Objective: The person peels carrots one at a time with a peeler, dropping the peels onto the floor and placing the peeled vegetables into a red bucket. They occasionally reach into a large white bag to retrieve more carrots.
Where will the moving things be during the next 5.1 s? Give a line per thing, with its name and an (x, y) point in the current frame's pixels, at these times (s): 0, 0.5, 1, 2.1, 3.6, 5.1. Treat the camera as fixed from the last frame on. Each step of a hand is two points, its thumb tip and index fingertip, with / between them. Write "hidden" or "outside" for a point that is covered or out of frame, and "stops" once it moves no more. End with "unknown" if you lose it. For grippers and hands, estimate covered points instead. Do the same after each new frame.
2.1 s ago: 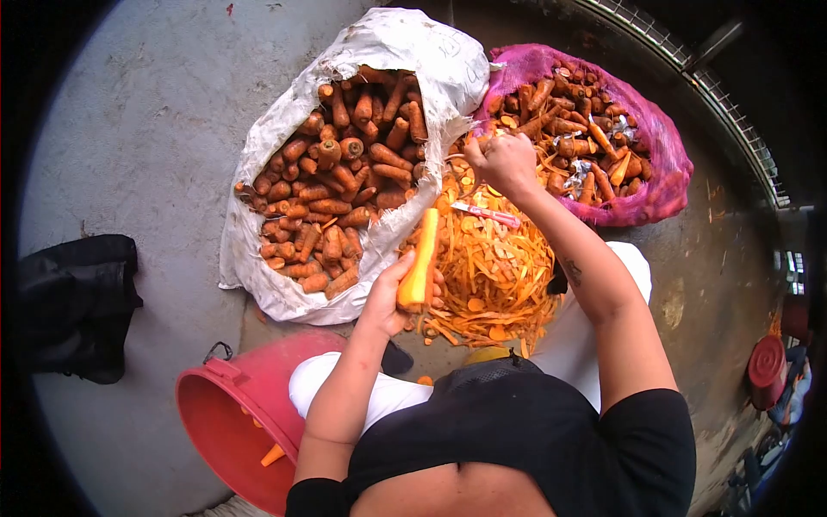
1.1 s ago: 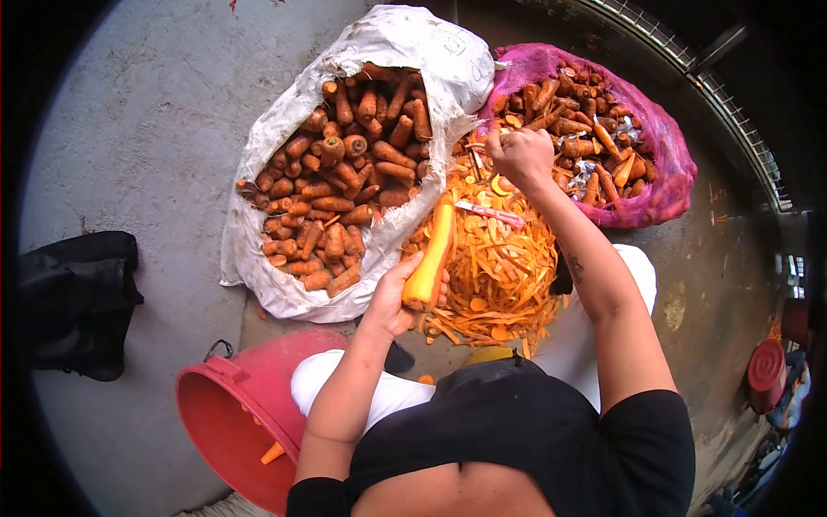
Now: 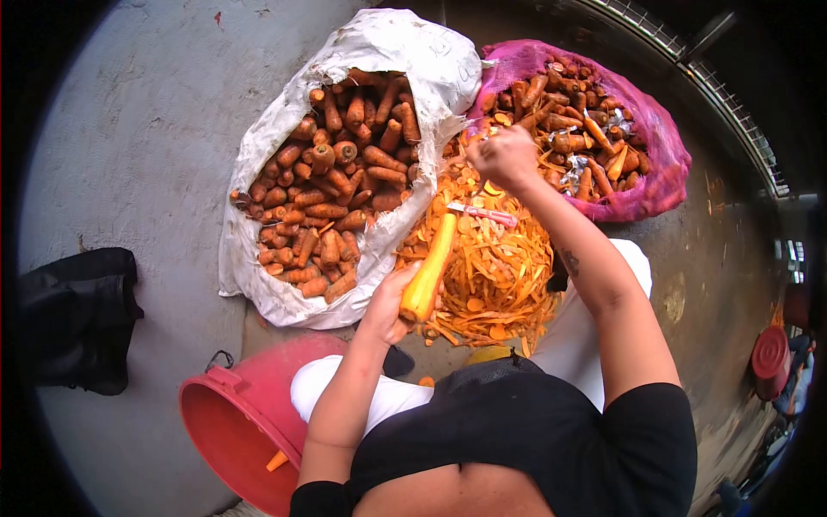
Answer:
large peeled carrot: (429, 269) (416, 264) (421, 266) (420, 266) (408, 257) (418, 267)
metal Y-peeler: (470, 181) (424, 270) (439, 253) (433, 241) (439, 191) (430, 266)
left hand: (413, 262)/(436, 266) (405, 242)/(424, 240) (407, 247)/(431, 246) (406, 252)/(429, 251) (391, 244)/(419, 244) (408, 240)/(428, 240)
right hand: (472, 142)/(488, 161) (414, 228)/(437, 239) (431, 205)/(449, 220) (433, 204)/(453, 218) (447, 159)/(457, 179) (420, 222)/(440, 233)

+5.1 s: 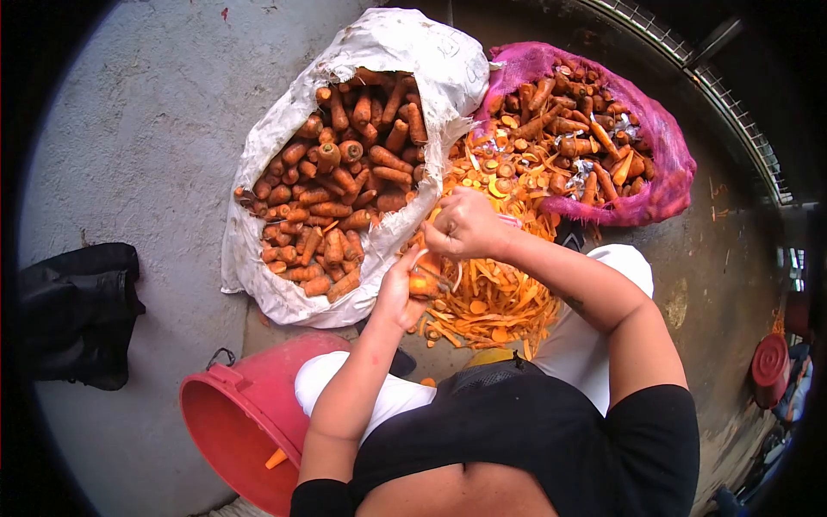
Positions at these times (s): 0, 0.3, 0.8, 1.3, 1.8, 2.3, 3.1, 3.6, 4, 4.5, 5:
large peeled carrot: (424, 269) (428, 262) (418, 263) (427, 259) (424, 259) (437, 263) (433, 262) (422, 262) (433, 261) (415, 253) (402, 259)
metal Y-peeler: (435, 269) (475, 175) (428, 273) (485, 152) (434, 272) (495, 154) (475, 182) (434, 249) (478, 178) (455, 181) (463, 235)
left hand: (414, 242)/(434, 242) (411, 250)/(439, 250) (409, 244)/(429, 241) (412, 248)/(441, 245) (412, 243)/(434, 239) (420, 251)/(447, 257) (417, 252)/(441, 257) (402, 248)/(428, 252) (416, 250)/(439, 257) (399, 243)/(429, 241) (386, 240)/(431, 234)
right hand: (427, 225)/(447, 235) (488, 147)/(501, 166) (418, 232)/(440, 242) (502, 127)/(506, 151) (425, 228)/(448, 237) (512, 121)/(523, 141) (476, 143)/(491, 165) (432, 210)/(456, 223) (484, 137)/(504, 155) (461, 147)/(477, 173) (457, 189)/(477, 215)

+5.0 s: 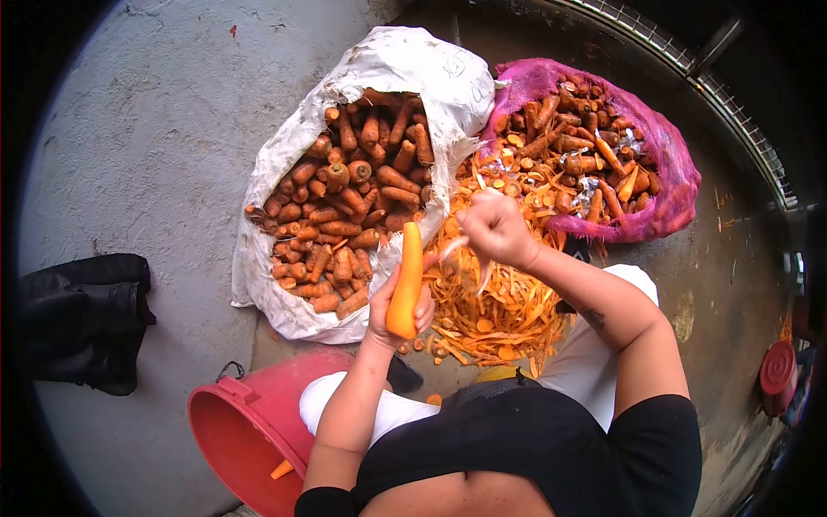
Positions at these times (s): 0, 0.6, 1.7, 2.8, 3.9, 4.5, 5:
large peeled carrot: (407, 283) (424, 310) (426, 284) (438, 306) (431, 319) (397, 291) (382, 280)
metal Y-peeler: (465, 261) (457, 254) (442, 302) (459, 271) (479, 220) (476, 238) hidden
pink-handled knife: (501, 240) (501, 240) (501, 240) (501, 240) (501, 240) (497, 260) (494, 270)
left hand: (391, 265)/(435, 260) (410, 282)/(452, 302) (415, 268)/(433, 265) (428, 284)/(454, 269) (423, 296)/(449, 282) (388, 276)/(393, 274) (364, 266)/(381, 264)
right hand: (459, 217)/(479, 242) (453, 205)/(479, 232) (433, 264)/(461, 274) (459, 225)/(476, 240) (479, 187)/(495, 201) (489, 253)/(496, 237) (482, 262)/(491, 257)

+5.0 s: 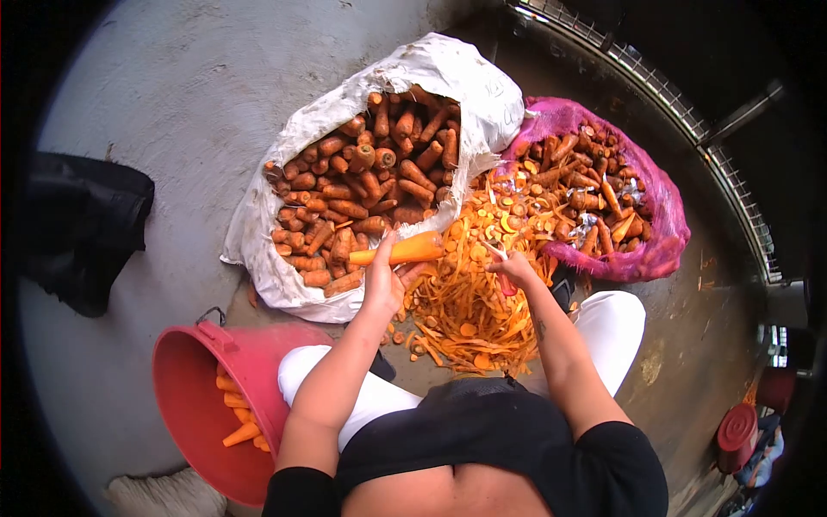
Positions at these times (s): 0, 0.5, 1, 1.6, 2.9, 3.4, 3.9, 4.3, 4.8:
large peeled carrot: (402, 252) (426, 299) (495, 334) (472, 308) (465, 294) (455, 304) (449, 312) (452, 310) (441, 316)
pink-handled knife: (501, 268) (513, 320) (545, 345) (592, 350) (545, 355) (536, 365) (521, 398) (519, 381) (506, 360)
left hand: (390, 233)/(402, 238) (418, 287)/(422, 282) (484, 339)/(495, 312) (483, 317)/(472, 299) (448, 306)/(450, 298) (442, 313)/(443, 304) (439, 325)/(435, 312) (442, 325)/(439, 307) (444, 333)/(443, 316)
right hand: (485, 264)/(493, 262) (508, 277)/(491, 274) (521, 291)/(497, 289) (536, 303)/(516, 295) (500, 331)/(494, 330) (492, 330)/(479, 327) (493, 342)/(479, 334) (491, 335)/(478, 339) (482, 333)/(472, 321)

